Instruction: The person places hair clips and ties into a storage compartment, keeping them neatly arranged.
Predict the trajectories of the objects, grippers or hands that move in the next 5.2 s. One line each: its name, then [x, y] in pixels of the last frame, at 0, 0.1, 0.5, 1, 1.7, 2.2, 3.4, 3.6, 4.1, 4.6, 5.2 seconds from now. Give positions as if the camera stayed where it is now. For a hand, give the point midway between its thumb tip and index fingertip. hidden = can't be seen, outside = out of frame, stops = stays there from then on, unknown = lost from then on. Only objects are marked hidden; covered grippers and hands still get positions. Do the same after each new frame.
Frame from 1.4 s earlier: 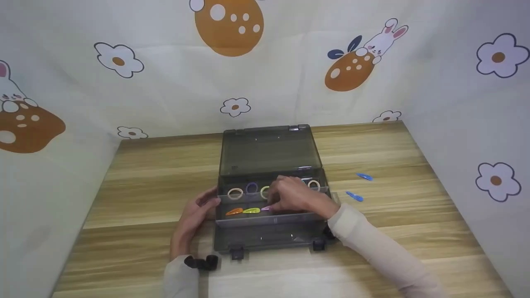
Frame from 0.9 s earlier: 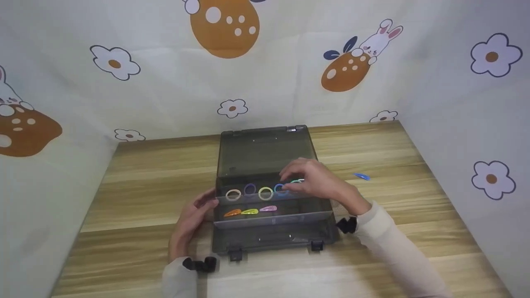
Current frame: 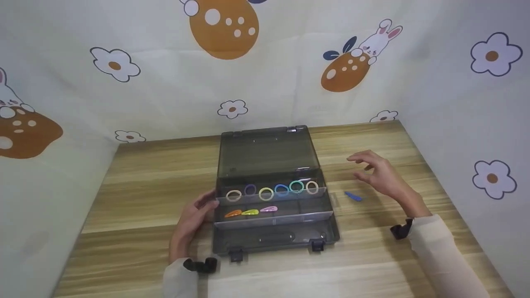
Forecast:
blue hair clip: [362, 176] [362, 176] [362, 176] [362, 176] [362, 177] [358, 173] [306, 180] [298, 185] [289, 196] [288, 206] [288, 208]
right hand: [347, 169] [351, 170] [360, 173] [361, 179] [361, 181] [358, 177] [306, 184] [299, 188] [290, 200] [287, 208] [292, 199]

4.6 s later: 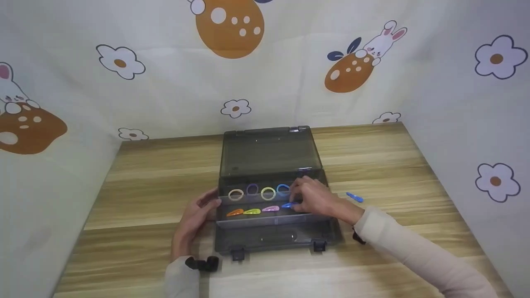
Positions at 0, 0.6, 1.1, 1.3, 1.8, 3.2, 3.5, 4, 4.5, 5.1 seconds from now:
blue hair clip: [354, 197] [354, 197] [354, 197] [354, 197] [354, 197] [354, 194] [347, 189] [331, 186] [318, 191] [309, 200]
right hand: [289, 208] [294, 199] [318, 192] [328, 189] [347, 193] [357, 198] [351, 194] [336, 191] [320, 196] [311, 203]

